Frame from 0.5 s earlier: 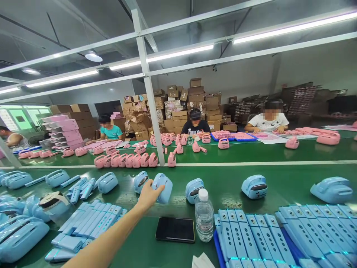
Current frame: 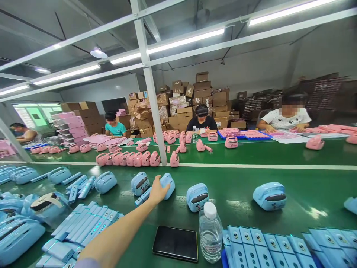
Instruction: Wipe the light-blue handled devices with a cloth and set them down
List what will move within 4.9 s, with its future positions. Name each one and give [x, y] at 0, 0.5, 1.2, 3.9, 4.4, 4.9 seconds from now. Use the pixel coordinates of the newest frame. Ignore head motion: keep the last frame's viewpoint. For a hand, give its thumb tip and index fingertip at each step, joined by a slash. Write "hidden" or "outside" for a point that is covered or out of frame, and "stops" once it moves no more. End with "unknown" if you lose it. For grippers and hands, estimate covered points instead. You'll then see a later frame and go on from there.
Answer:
light-blue handled speaker: [166, 185] [150, 186] stops
light-blue handled speaker: [197, 197] [195, 192] [197, 207] [172, 198] outside outside
light-blue stick microphone: hidden [235, 251] [259, 267] hidden [147, 214] [147, 214]
left hand: [167, 181]/[163, 176] [198, 205]/[193, 186] [214, 255]/[205, 222] [175, 211]/[170, 189] unknown

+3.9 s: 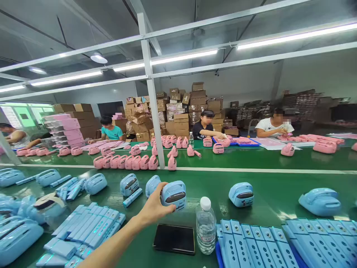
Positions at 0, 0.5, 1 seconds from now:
light-blue handled speaker: [173, 196] outside outside
left hand: [176, 206]/[172, 188] outside outside

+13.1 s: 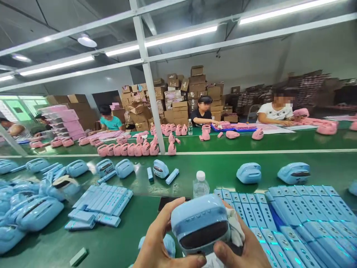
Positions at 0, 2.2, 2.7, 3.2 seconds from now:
light-blue handled speaker: [200, 223] outside [197, 263] hidden
white wiping cloth: [234, 231] outside [226, 239] [199, 247]
right hand: [218, 247]/[210, 202] outside/[210, 234] [226, 251]/[221, 226] outside/[187, 254]

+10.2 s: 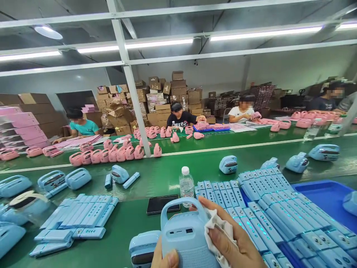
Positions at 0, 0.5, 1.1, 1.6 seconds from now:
light-blue handled speaker: [187, 237] [130, 263] outside outside
white wiping cloth: [219, 234] [183, 228] [150, 221] [112, 263]

